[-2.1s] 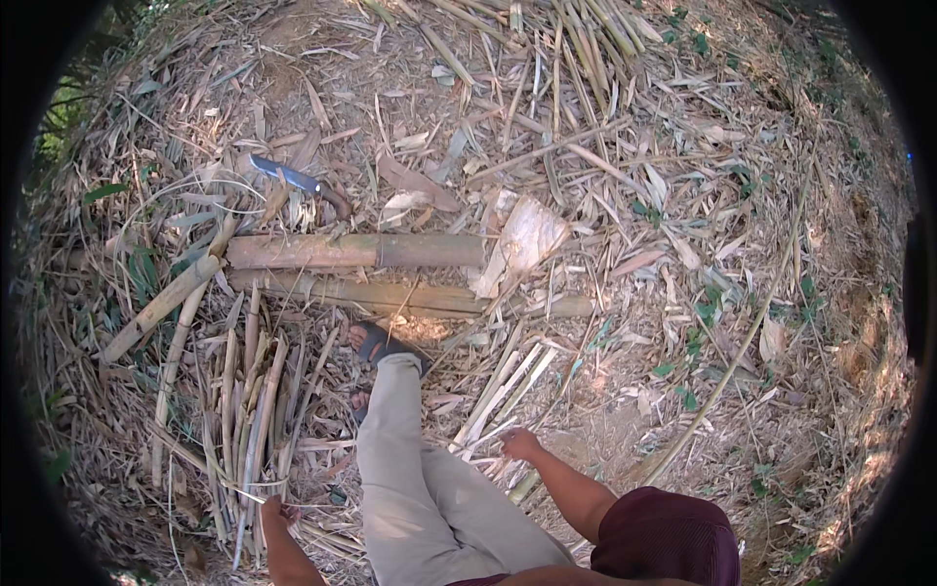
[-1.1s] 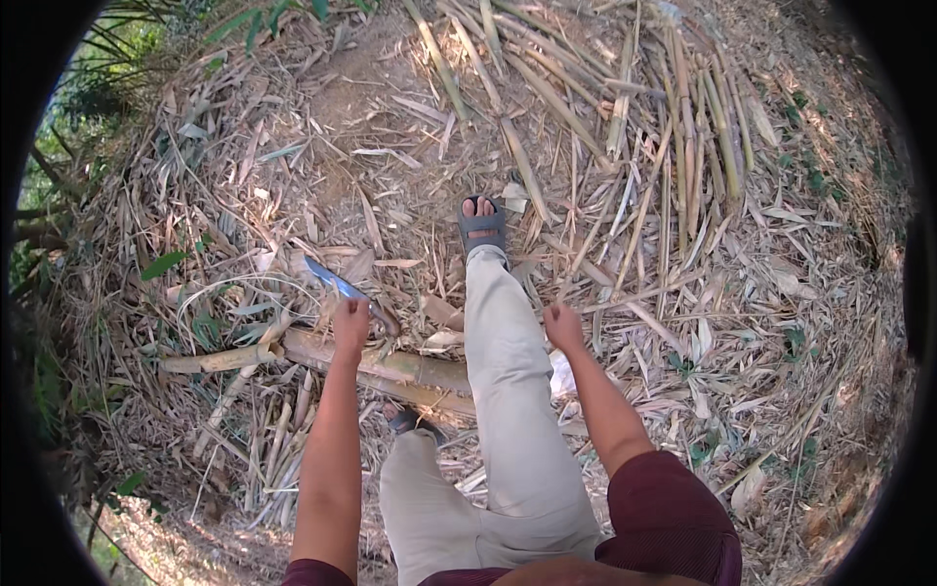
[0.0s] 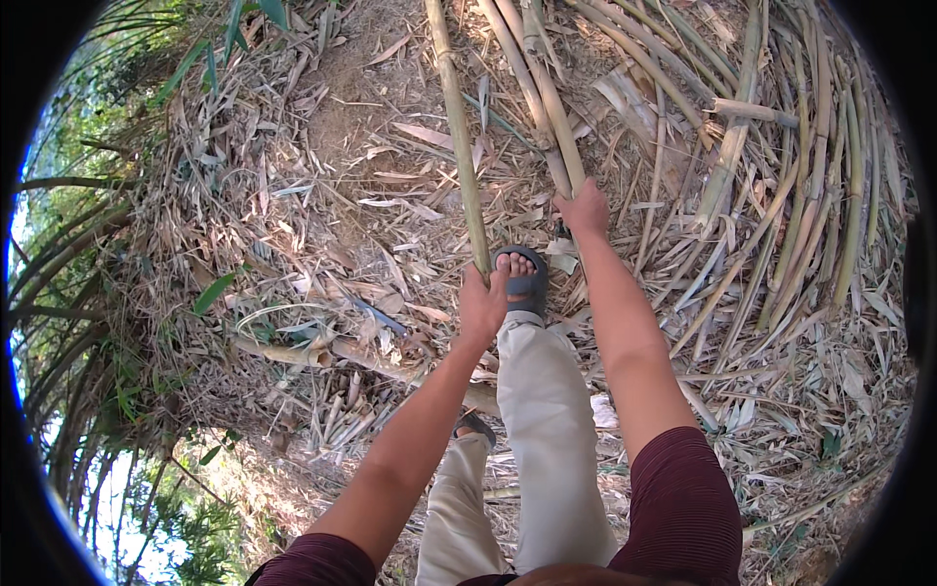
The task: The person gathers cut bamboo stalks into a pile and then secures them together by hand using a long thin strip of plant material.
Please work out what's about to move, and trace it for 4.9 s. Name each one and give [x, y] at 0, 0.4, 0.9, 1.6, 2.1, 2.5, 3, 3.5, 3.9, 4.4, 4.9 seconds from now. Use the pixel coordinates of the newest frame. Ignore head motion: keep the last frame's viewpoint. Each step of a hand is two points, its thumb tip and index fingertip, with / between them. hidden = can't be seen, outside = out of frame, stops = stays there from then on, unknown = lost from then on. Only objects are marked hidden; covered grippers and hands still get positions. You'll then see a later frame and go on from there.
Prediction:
greenish bamboo stalk: [458, 132] [381, 223] [198, 561] outside outside outside [243, 572] [314, 480] [335, 393] [360, 384] [375, 408]
pair of tan bamboo stalks: [539, 95] [574, 172] outside outside outside outside [235, 549] [298, 485] [314, 407] [328, 388] [354, 402]
long thin bamboo strip: [343, 445] [343, 445] [343, 445] [343, 445] [343, 445] [343, 445] [343, 445] [343, 445] [343, 445] [308, 438] [306, 442]
left hand: [494, 270]/[486, 271] [444, 399]/[447, 395] outside outside outside outside outside [348, 514]/[353, 512] [332, 447]/[320, 455] [309, 432]/[314, 432] [309, 441]/[311, 437]
right hand: [558, 200]/[584, 188] [623, 309]/[646, 283] outside outside outside outside [281, 576]/[268, 563] [366, 537]/[329, 525] [402, 468]/[367, 459] [417, 429]/[380, 430] [404, 419]/[369, 411]

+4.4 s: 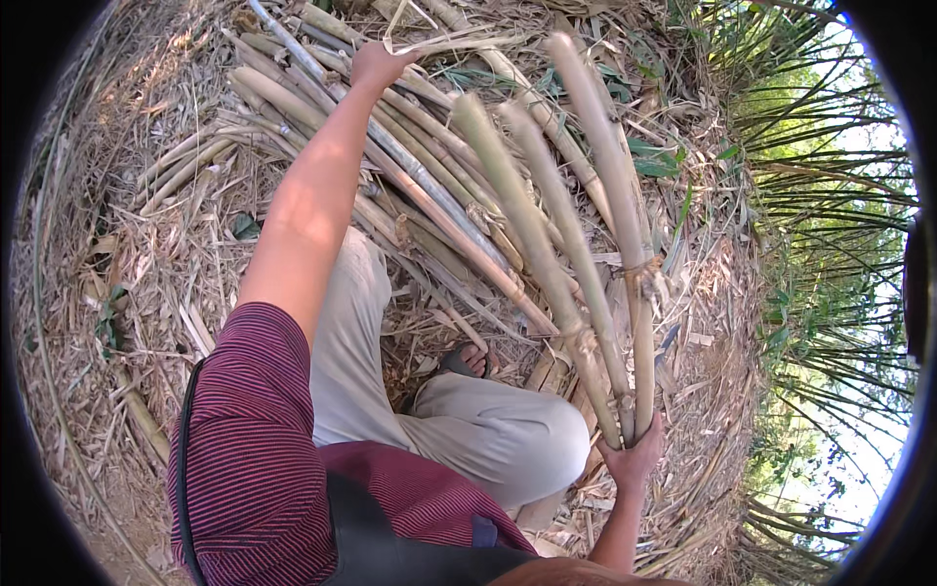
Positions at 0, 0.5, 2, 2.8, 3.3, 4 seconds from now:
greenish bamboo stalk: [545, 267] [441, 254] [402, 150] [400, 107] [407, 110] [381, 121]
pair of tan bamboo stalks: [608, 242] [485, 224] [464, 128] [451, 101] [454, 104] [433, 109]
long thin bamboo strip: [394, 37] [394, 26] [356, 9] [402, 22] [375, 24] [403, 19]
left hand: [421, 54]/[395, 58] [404, 40]/[387, 43] [386, 27]/[357, 39] [400, 31]/[373, 44] [384, 21]/[359, 43] [409, 33]/[388, 28]
right hand: [608, 439]/[659, 407] [582, 398]/[612, 346] [585, 284]/[607, 230] [524, 210]/[539, 142] [496, 185]/[518, 128] [498, 210]/[509, 157]

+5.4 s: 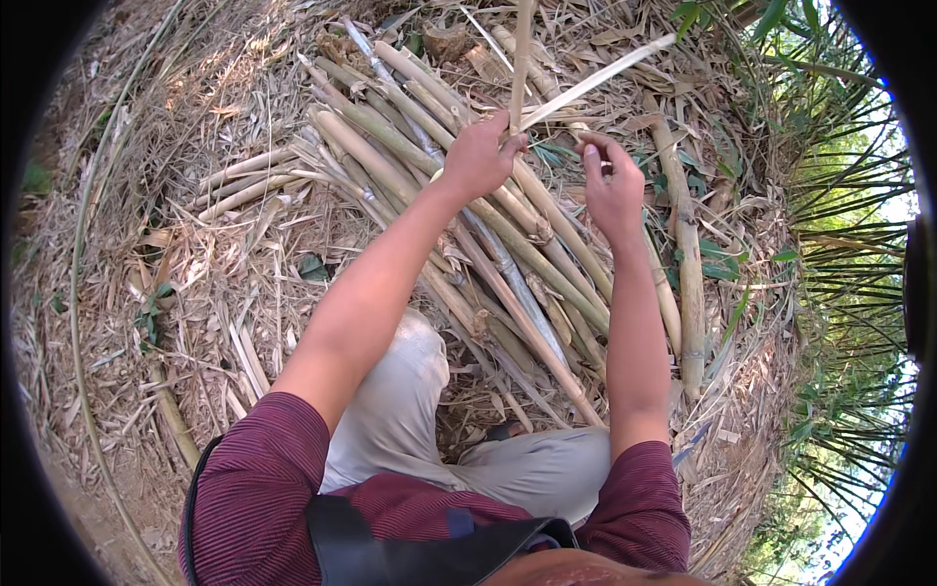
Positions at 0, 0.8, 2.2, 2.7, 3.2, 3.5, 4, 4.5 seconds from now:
long thin bamboo strip: [530, 120] [520, 194] [464, 207] [448, 213] [456, 212] [457, 286] [480, 298] [382, 304]
left hand: [526, 136]/[520, 126] [383, 185]/[370, 216] [504, 271]/[489, 261] [453, 303]/[458, 306] [447, 288]/[460, 288] [427, 269]/[443, 207] [454, 192]/[473, 170] [557, 81]/[605, 88]
right hand: [590, 154]/[587, 136] [511, 212]/[505, 221] [401, 232]/[400, 249] [388, 246]/[394, 248] [477, 278]/[502, 283] [474, 274]/[486, 289] [454, 268]/[475, 294] [371, 308]/[385, 309]

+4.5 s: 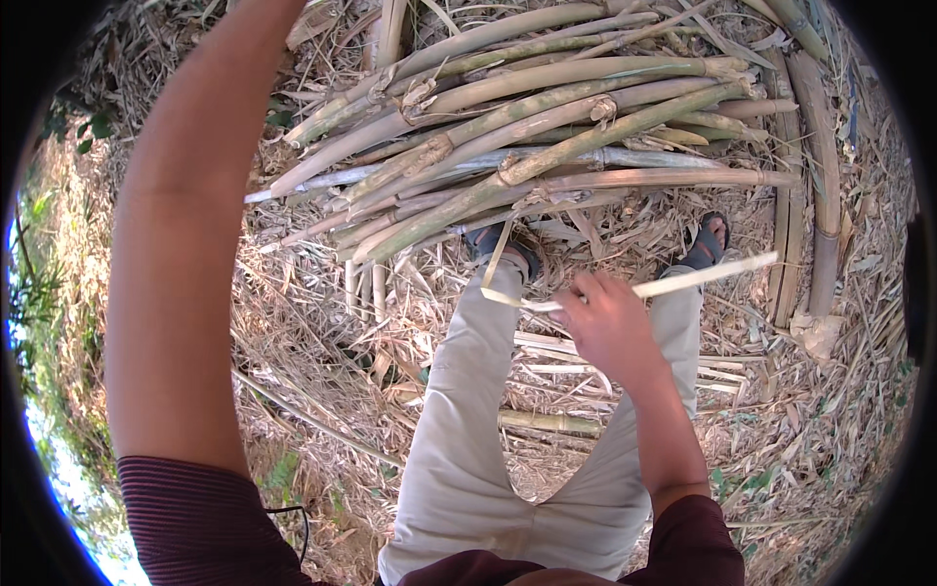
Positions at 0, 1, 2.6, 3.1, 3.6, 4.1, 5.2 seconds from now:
long thin bamboo strip: [564, 303] [510, 335] [468, 111] [496, 115] [533, 123] [489, 108] [501, 135]
left hand: outside [395, 36]/[389, 57] [509, 145]/[499, 137] [507, 139]/[503, 148] [557, 159]/[551, 163] [482, 178]/[529, 160] [425, 162]/[428, 180]
right hand: [561, 317]/[569, 304] [555, 381]/[561, 375] [519, 250]/[519, 235] [575, 115]/[590, 125] [508, 76]/[505, 80] [483, 134]/[495, 131] [561, 238]/[556, 280]

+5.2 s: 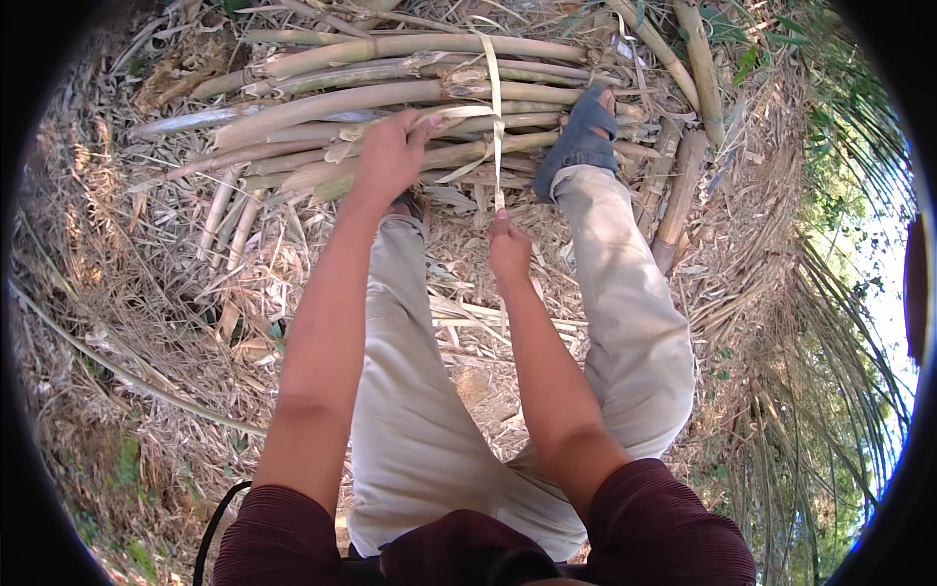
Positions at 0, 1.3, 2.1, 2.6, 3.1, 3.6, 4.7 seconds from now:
long thin bamboo strip: [496, 117] [493, 107] [487, 130] [489, 138] [486, 153] [487, 145] [488, 136]
bundle of cut bamboo stalks: [417, 114] [417, 114] [417, 114] [455, 107] [463, 121] [454, 103] [454, 103]
left hand: [437, 115]/[418, 130] [509, 231]/[511, 258] [426, 238]/[412, 179] [359, 128]/[385, 69] [348, 171]/[361, 103] [517, 290]/[553, 189] [480, 120]/[497, 152]
right hand: [501, 207]/[487, 239] [489, 94]/[491, 113] [507, 134]/[508, 150] [500, 149]/[490, 163] [494, 187]/[483, 198] [497, 176]/[490, 183] [499, 170]/[501, 190]

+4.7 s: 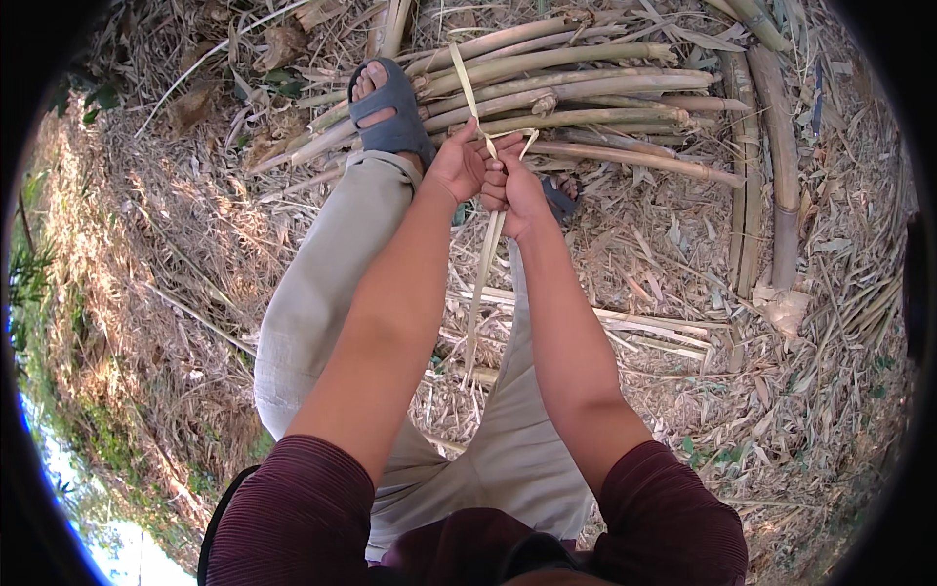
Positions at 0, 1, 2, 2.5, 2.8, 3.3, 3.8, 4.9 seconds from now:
long thin bamboo strip: [480, 129] [479, 144] [480, 111] [463, 74] [466, 94] [487, 109] [477, 131] [467, 126]
left hand: [470, 118]/[509, 141] [486, 140]/[503, 150] [511, 146]/[520, 164] [401, 78]/[381, 63] [503, 130]/[498, 129] [519, 126]/[532, 136] [498, 135]/[504, 142] [490, 130]/[486, 141]
right hand: [501, 156]/[502, 174] [521, 197]/[527, 198] [460, 62]/[463, 67] [464, 95]/[478, 97] [462, 99]/[471, 110] [570, 141]/[570, 125] [625, 156]/[614, 141] [499, 118]/[503, 132]

